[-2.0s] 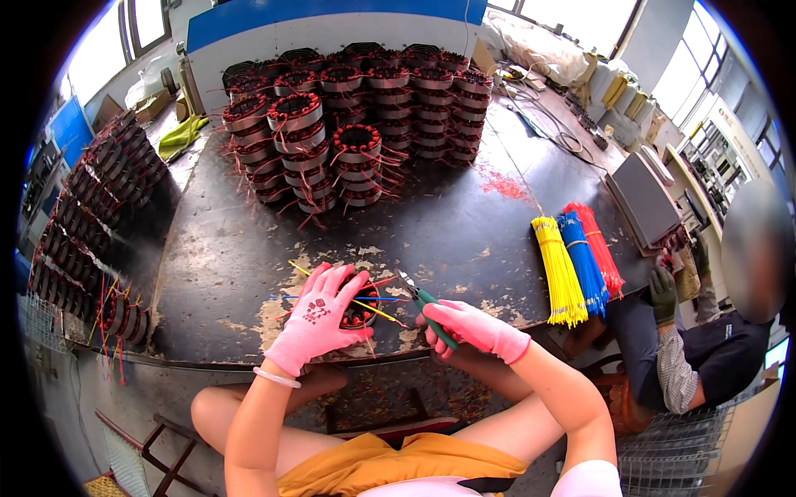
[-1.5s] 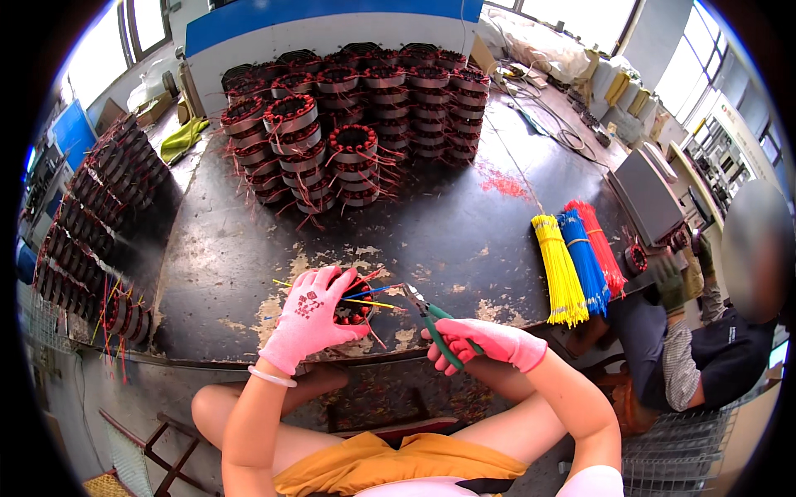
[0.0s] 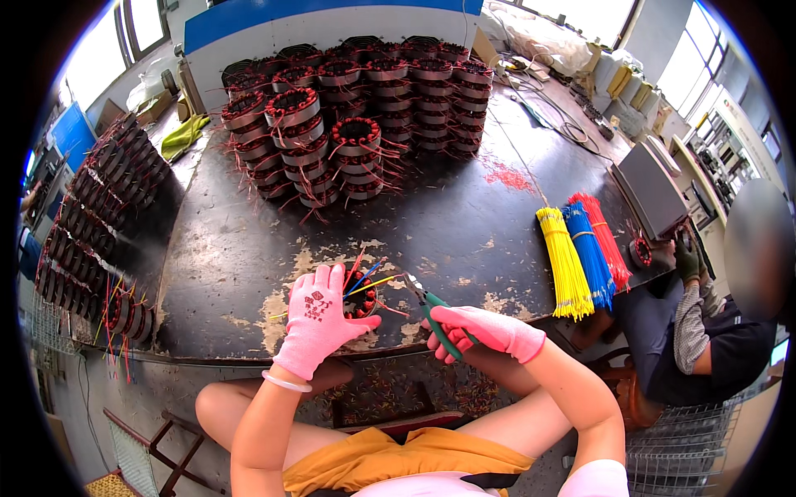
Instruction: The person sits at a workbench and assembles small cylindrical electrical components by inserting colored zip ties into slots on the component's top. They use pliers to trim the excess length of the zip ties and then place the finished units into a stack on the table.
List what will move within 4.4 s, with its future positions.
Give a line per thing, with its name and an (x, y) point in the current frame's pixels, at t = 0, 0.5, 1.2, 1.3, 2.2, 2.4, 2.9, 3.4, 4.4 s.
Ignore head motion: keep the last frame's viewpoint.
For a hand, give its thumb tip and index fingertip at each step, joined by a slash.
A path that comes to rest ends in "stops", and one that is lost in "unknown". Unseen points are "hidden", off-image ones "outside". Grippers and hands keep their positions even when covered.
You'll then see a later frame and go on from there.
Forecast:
stator with red windings: (353, 296) (354, 296) (356, 292) (358, 291) (208, 326) (211, 327) (202, 327) (206, 324) (115, 297)
green-handled cutting pliers: (432, 307) (438, 297) (433, 308) (435, 306) (264, 257) stops
left hand: (373, 324)/(338, 265) (371, 319)/(333, 270) (379, 312)/(330, 276) (380, 313)/(331, 276) (220, 339)/(184, 303) (221, 343)/(186, 305) (214, 343)/(180, 302) (230, 334)/(193, 302) (122, 300)/(101, 279)
right hand: (433, 309)/(429, 329) (441, 296)/(427, 323) (429, 307)/(422, 328) (436, 304)/(426, 326) (272, 283)/(282, 247) (338, 358)/(319, 314) (448, 206)/(454, 179) (467, 216)/(469, 190) (418, 319)/(406, 289)

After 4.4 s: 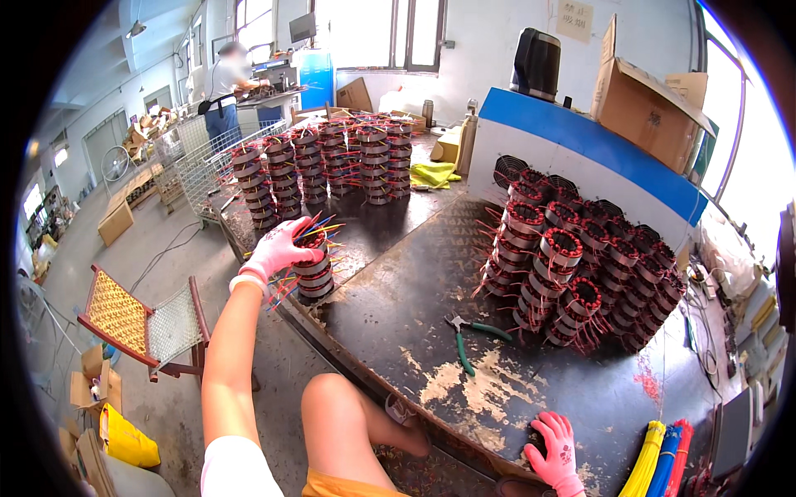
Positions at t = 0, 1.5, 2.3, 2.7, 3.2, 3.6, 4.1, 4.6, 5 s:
stator with red windings: (582, 297) (572, 317) (507, 415) (505, 427) (527, 436) stops
yellow wire lead: hidden hidden hidden (625, 493) (541, 437) (510, 417) (493, 417) stops
left hand: (318, 253)/(306, 217) (452, 396)/(456, 374) (500, 431)/(523, 387) (489, 448)/(516, 396) (527, 481)/(543, 461) (529, 431)/(538, 423) (524, 427)/(531, 416) (522, 431)/(530, 424) (523, 440)/(530, 433)
right hand: (525, 449)/(535, 424) (569, 347)/(578, 332) (631, 493)/outside outside (555, 491)/(560, 485) (514, 459)/(522, 454) (541, 438)/(533, 439) (531, 447)/(529, 443) (541, 447)/(544, 440)

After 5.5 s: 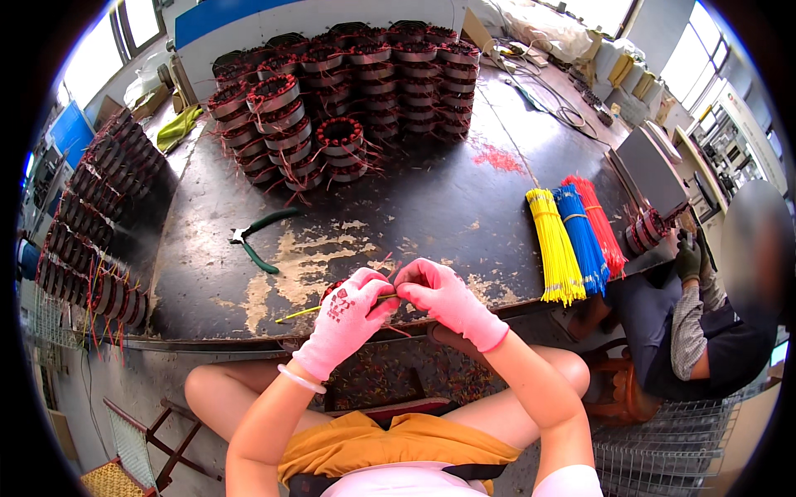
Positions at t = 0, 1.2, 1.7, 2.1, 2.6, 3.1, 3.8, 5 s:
right hand: (399, 291)/(396, 286) (403, 296)/(405, 292) (408, 308)/(409, 310) (420, 296)/(425, 306) (437, 291)/(450, 302) (402, 302)/(400, 304) (404, 299)/(408, 302) (414, 301)/(415, 304)

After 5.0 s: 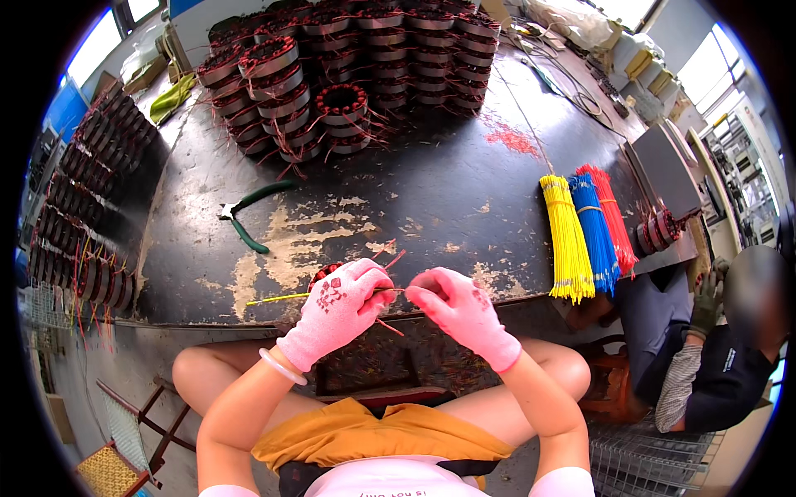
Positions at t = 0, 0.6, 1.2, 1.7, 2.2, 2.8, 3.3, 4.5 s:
stator with red windings: (332, 285) (345, 297) (357, 292) (346, 298) (344, 293) stops
blue wire lead: hidden hidden hidden (602, 267) (600, 269) (394, 339) (283, 284) (320, 288)
left hand: (384, 297)/(386, 288) (351, 280)/(362, 254) (356, 277)/(362, 254) (349, 273)/(357, 253) (347, 272)/(355, 252) (418, 331)/(432, 322) (332, 277)/(340, 257) (372, 282)/(375, 268)
right hand: (418, 288)/(418, 291) (391, 262)/(393, 258) (367, 294)/(379, 294) (610, 279)/(600, 299) (615, 288)/(603, 300) (473, 374)/(497, 381) (385, 298)/(387, 288) (398, 286)/(397, 280)

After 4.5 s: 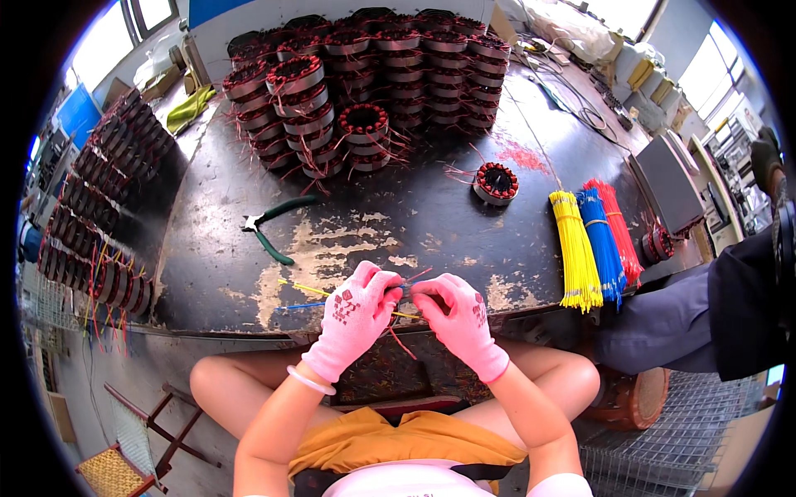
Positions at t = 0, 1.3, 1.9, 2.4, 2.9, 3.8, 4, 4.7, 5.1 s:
left hand: (393, 294)/(395, 280) (409, 307)/(408, 297) (408, 307)/(409, 298) (408, 308)/(410, 298) stops
right hand: (417, 298)/(416, 292) (423, 291)/(424, 276) (424, 303)/(420, 311) (415, 297)/(420, 295) (427, 305)/(422, 310) (423, 310)/(422, 314) (459, 308)/(468, 313) (423, 317)/(426, 303) (424, 313)/(424, 318)

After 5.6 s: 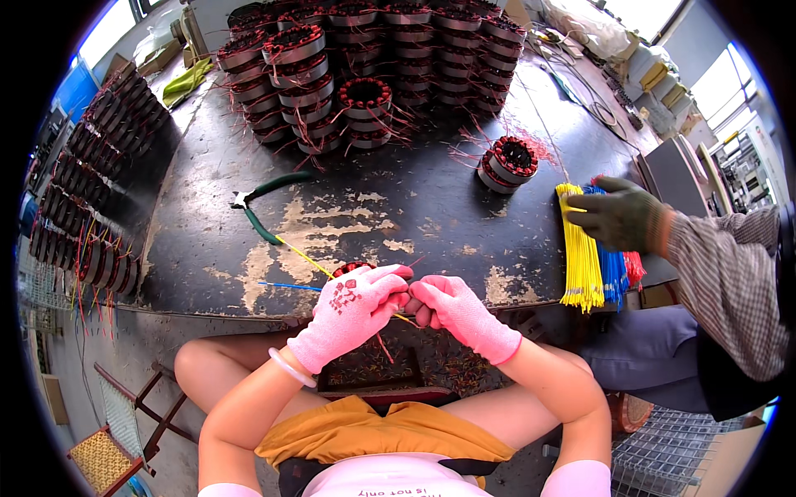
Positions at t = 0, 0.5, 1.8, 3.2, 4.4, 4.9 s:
blue wire lead: (327, 290) (329, 289) (291, 282) (328, 286) stops
red wire lead: hidden hidden (625, 255) (320, 322) (330, 293) (319, 292)
left hand: (399, 300)/(401, 292) (401, 299)/(401, 292) (366, 274)/(371, 256) (396, 346)/(408, 332) (382, 284)/(387, 274) (379, 289)/(383, 280)
right hand: (413, 295)/(410, 304) (428, 296)/(429, 292) (632, 268)/(638, 270) (427, 346)/(448, 343) (411, 290)/(412, 280) (409, 281)/(406, 272)

